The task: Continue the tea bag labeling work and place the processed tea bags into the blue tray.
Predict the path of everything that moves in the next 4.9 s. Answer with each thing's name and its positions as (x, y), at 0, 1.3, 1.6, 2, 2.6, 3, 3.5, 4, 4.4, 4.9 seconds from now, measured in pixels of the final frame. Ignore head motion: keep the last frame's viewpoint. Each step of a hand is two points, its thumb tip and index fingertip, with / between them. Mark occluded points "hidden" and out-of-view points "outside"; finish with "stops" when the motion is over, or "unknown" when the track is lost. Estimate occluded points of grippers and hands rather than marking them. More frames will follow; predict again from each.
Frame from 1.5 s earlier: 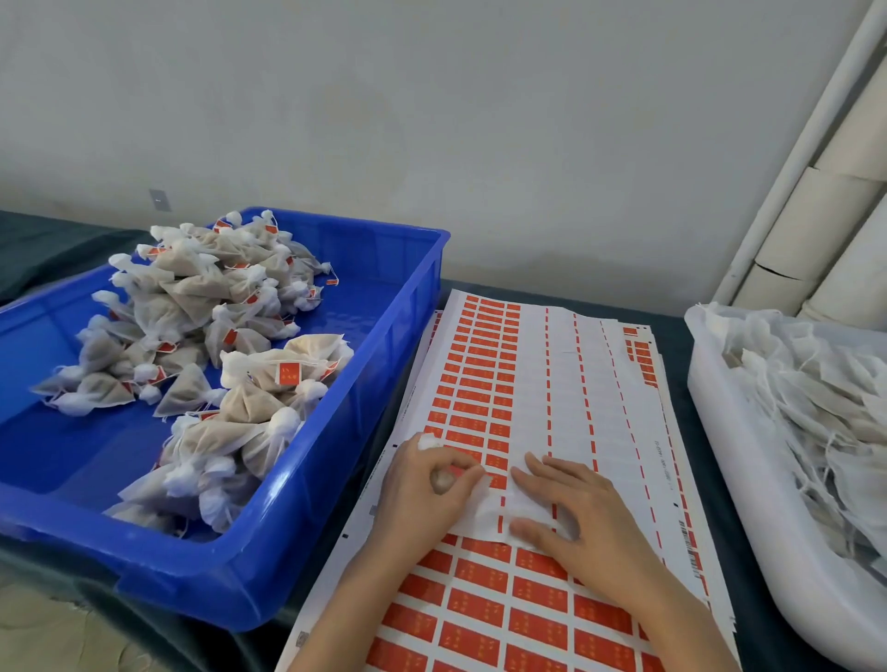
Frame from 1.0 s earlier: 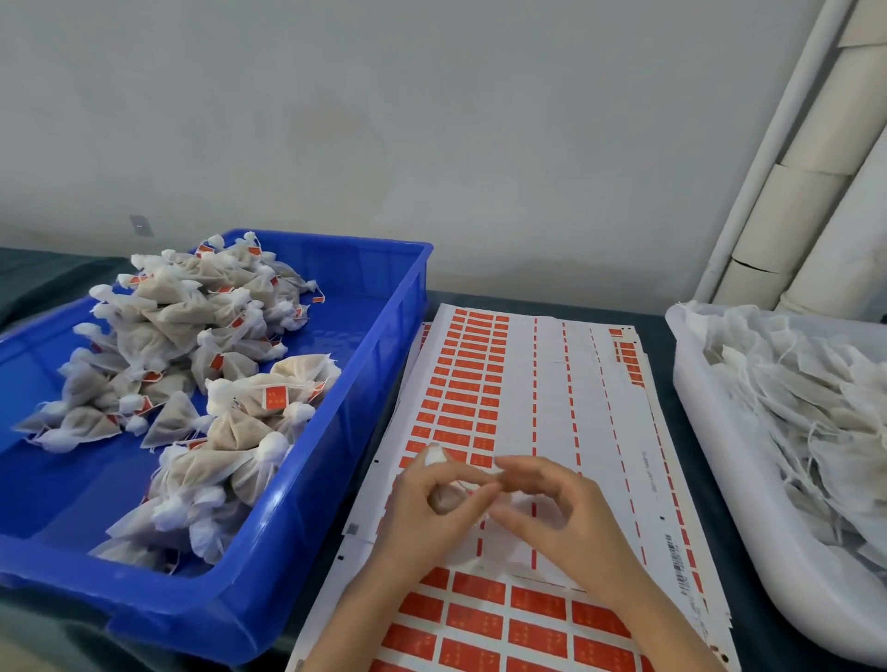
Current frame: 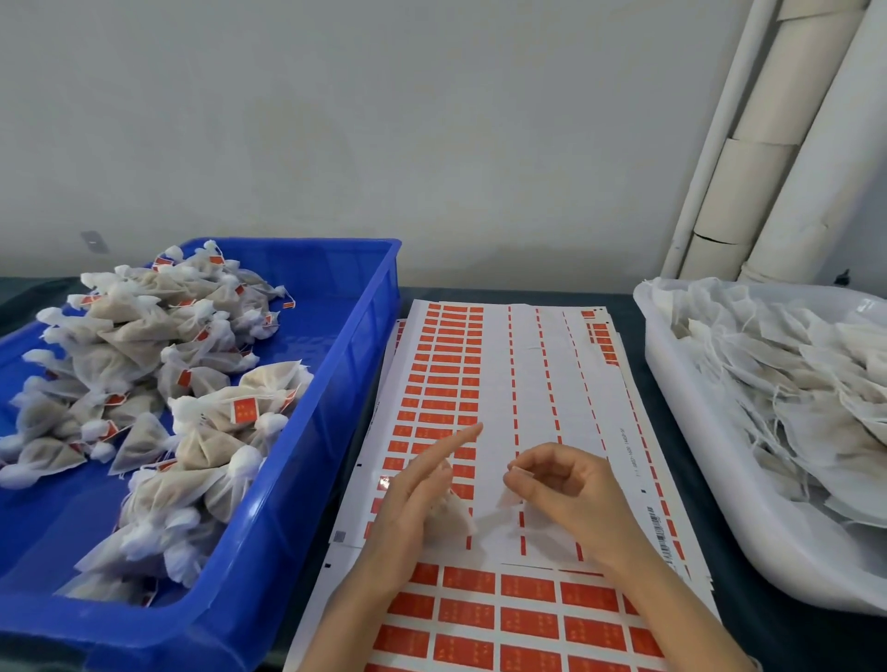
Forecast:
small red label: (509, 474) (503, 491) (499, 502) (498, 508) (495, 488) (495, 490) (493, 493) (488, 493) (493, 493) (506, 485)
left hand: (458, 464)/(483, 423) (507, 502)/(508, 503) (495, 493)/(498, 493) (488, 490)/(492, 499) (486, 485)/(487, 491) (491, 482)/(499, 492) (478, 476)/(488, 494) (476, 473)/(485, 489) (480, 483)/(490, 487) (453, 474)/(462, 453)
right hand: (502, 473)/(505, 465) (498, 480)/(507, 482) (492, 485)/(499, 486) (494, 468)/(495, 464) (495, 489)/(495, 478) (500, 487)/(499, 485) (502, 497)/(490, 482) (505, 502)/(483, 484) (489, 494)/(489, 490) (504, 479)/(496, 459)

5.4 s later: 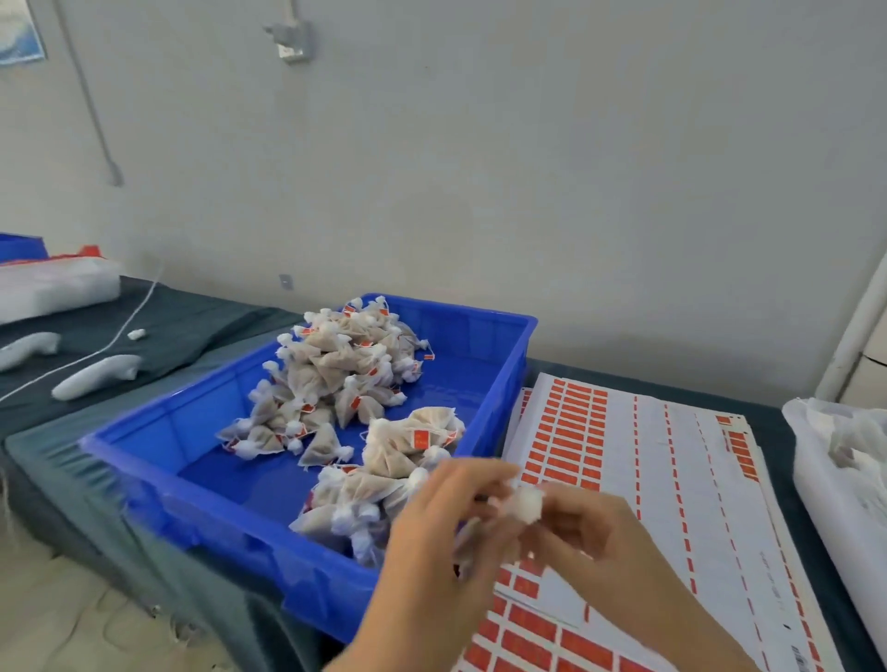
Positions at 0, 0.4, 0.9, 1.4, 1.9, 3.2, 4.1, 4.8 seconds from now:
white drawstring tea bag: (510, 524) (406, 448) stops
small red label: (562, 529) (509, 496) (441, 453) stops
white drawstring tea bag: hidden hidden hidden outside outside (655, 547) (626, 570) (632, 578)
left hand: (534, 524)/(538, 476) (402, 422)/(404, 418) (597, 470)/(613, 458) outside outside (658, 492)/(645, 487) (637, 517)/(633, 525) (650, 529)/(652, 551)
right hand: (514, 525)/(502, 513) (418, 429)/(411, 423) (586, 505)/(585, 476) outside outside (700, 503)/(700, 505) (648, 539)/(647, 537) (667, 537)/(664, 534)

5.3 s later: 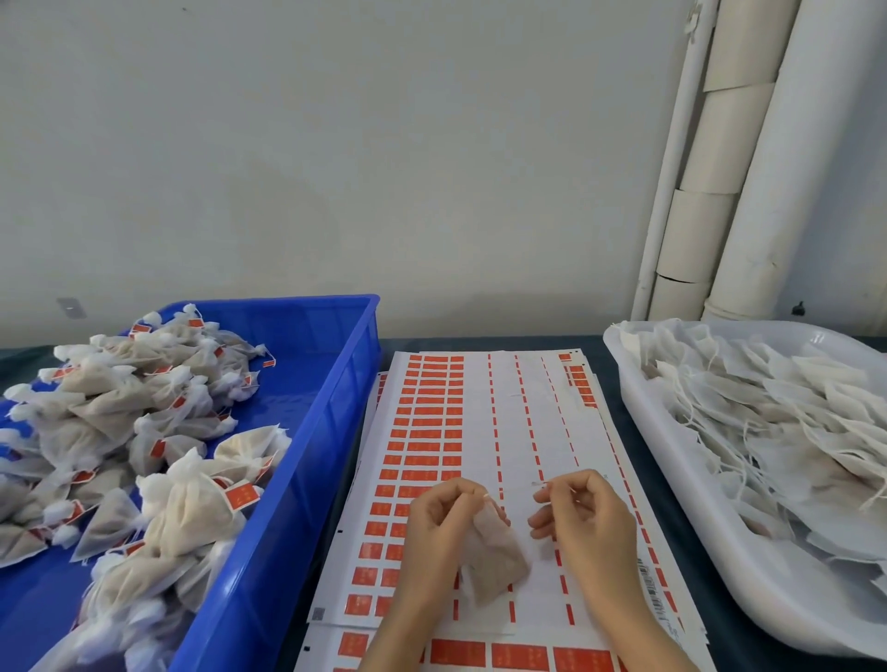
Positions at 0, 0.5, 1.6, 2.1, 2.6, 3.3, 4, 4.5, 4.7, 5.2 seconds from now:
white drawstring tea bag: (491, 551) (485, 544) (429, 479) (459, 485) (471, 497) (475, 506) (492, 521) (497, 528) stops
left hand: (482, 487)/(494, 504) (506, 515)/(512, 518) (413, 468)/(430, 451) (467, 499)/(473, 472) (477, 492)/(489, 470) (468, 486)/(488, 479) (490, 504)/(497, 497) (497, 505)/(513, 508) (495, 507)/(501, 499) (499, 508)/(508, 501)
right hand: (552, 478)/(548, 488) (585, 459)/(572, 459) (507, 514)/(509, 510) (491, 532)/(486, 534) (485, 528)/(469, 519) (503, 509)/(494, 491) (508, 507)/(503, 498) (504, 516)/(501, 495) (504, 522)/(502, 497) (503, 524)/(500, 499)

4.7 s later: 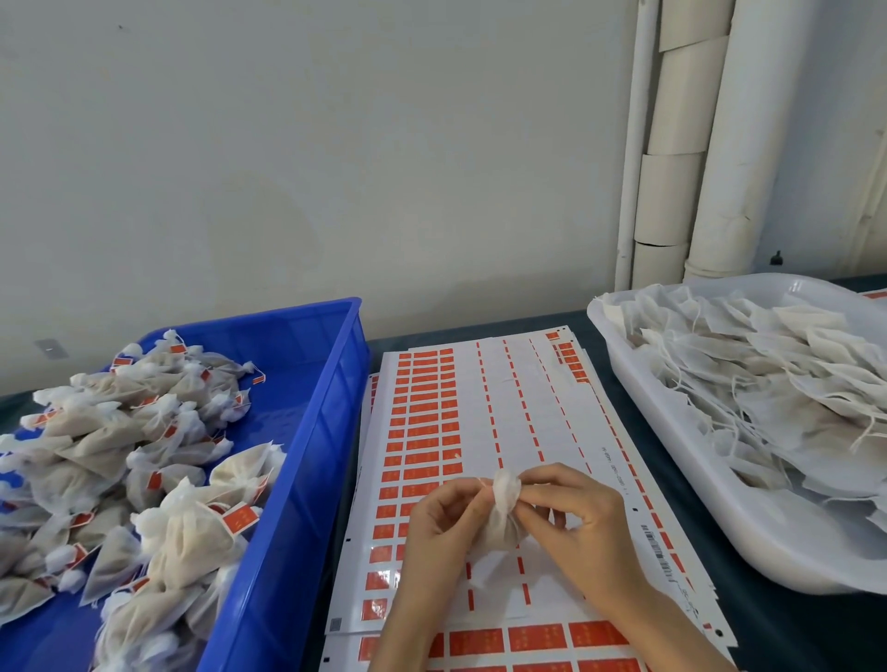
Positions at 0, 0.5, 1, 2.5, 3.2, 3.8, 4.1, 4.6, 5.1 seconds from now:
white drawstring tea bag: (500, 515) (501, 517) (503, 516) (475, 520) (411, 512) (410, 531) (403, 531) (410, 530) (416, 530)
left hand: (496, 495)/(501, 485) (500, 495)/(509, 487) (505, 494)/(511, 490) (490, 488)/(501, 499) (436, 481)/(434, 458) (476, 558)/(460, 515) (468, 555)/(453, 511) (475, 559)/(460, 522) (473, 554)/(462, 524)
right hand: (507, 508)/(502, 484) (506, 510)/(501, 486) (503, 509)/(507, 489) (525, 482)/(531, 479) (456, 587)/(451, 495) (462, 577)/(462, 491) (466, 577)/(464, 495) stops

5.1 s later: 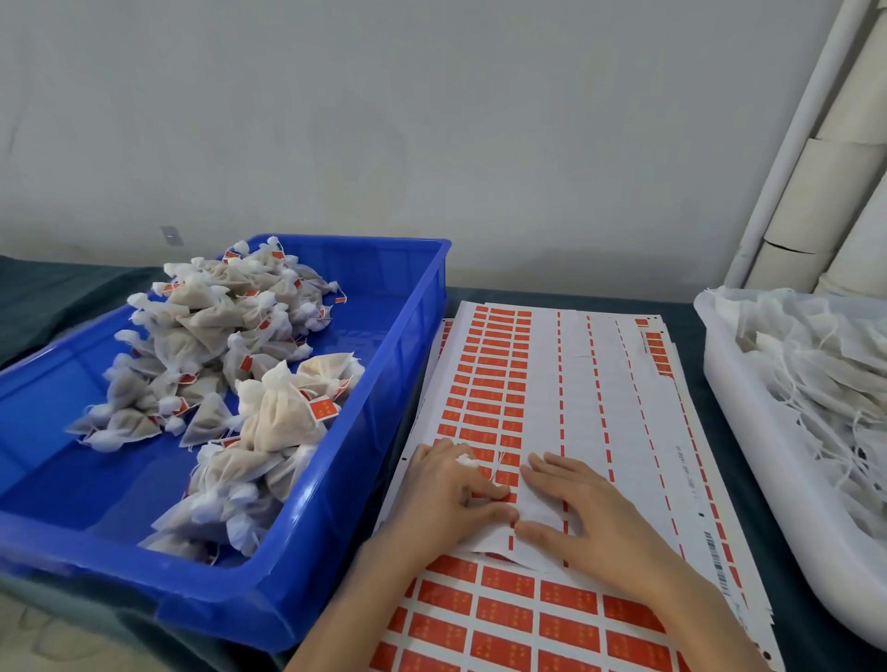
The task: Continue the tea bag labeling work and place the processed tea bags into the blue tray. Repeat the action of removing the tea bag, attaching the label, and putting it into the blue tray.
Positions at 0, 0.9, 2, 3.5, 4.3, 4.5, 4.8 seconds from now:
white drawstring tea bag: (467, 467) (467, 468) (473, 472) (441, 458) (474, 467) (478, 465) (485, 466)
left hand: (519, 504)/(511, 475) (521, 495)/(511, 473) (524, 501)/(518, 478) (486, 458)/(485, 443) (528, 512)/(517, 489) (531, 506)/(526, 483) (535, 494)/(531, 480)
right hand: (511, 518)/(518, 453) (510, 519)/(519, 452) (510, 518)/(519, 453) (513, 514)/(525, 439) (519, 519)/(518, 476) (527, 508)/(520, 482) (527, 506)/(519, 486)

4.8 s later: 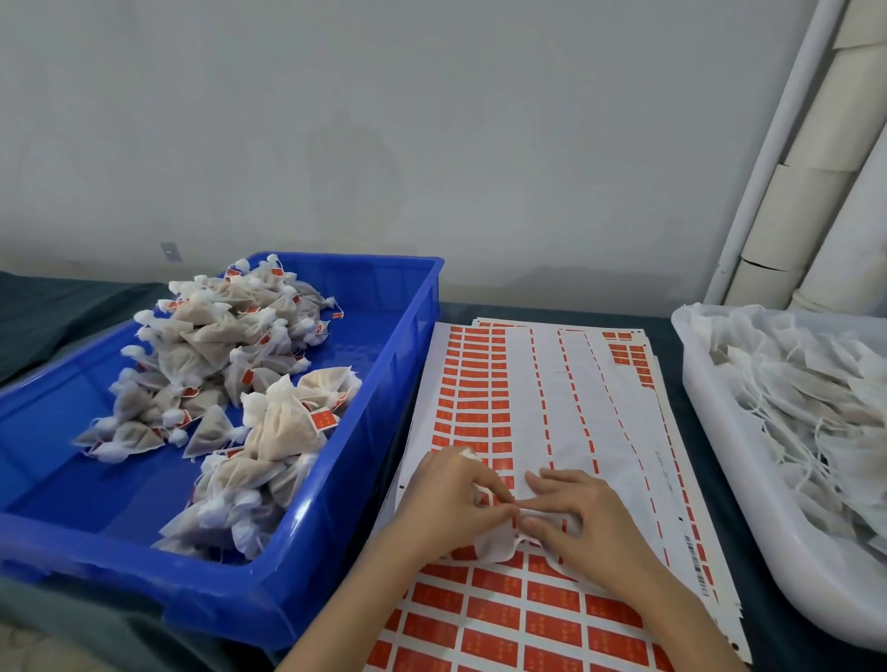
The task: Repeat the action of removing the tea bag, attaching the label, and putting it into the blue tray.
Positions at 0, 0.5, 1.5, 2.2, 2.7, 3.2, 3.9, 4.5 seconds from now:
white drawstring tea bag: (475, 474) hidden hidden (507, 494) (514, 488) (507, 485) (515, 497) (508, 491)
small red label: (504, 504) (502, 505) (492, 444) (566, 475) (535, 495) (579, 449) (557, 486) (555, 489)
left hand: (522, 499)/(519, 486) (517, 500)/(494, 487) (497, 426)/(495, 429) (532, 453)/(546, 421) (527, 453)/(521, 407) (539, 472)/(542, 475) (559, 490)/(560, 488) (550, 482)/(551, 479)
right hand: (515, 511)/(508, 493) (515, 519)/(510, 496) (512, 521)/(509, 493) (569, 459)/(575, 440) (538, 478)/(514, 503) (594, 439)/(548, 470) (551, 484)/(549, 477) (557, 479)/(555, 468)

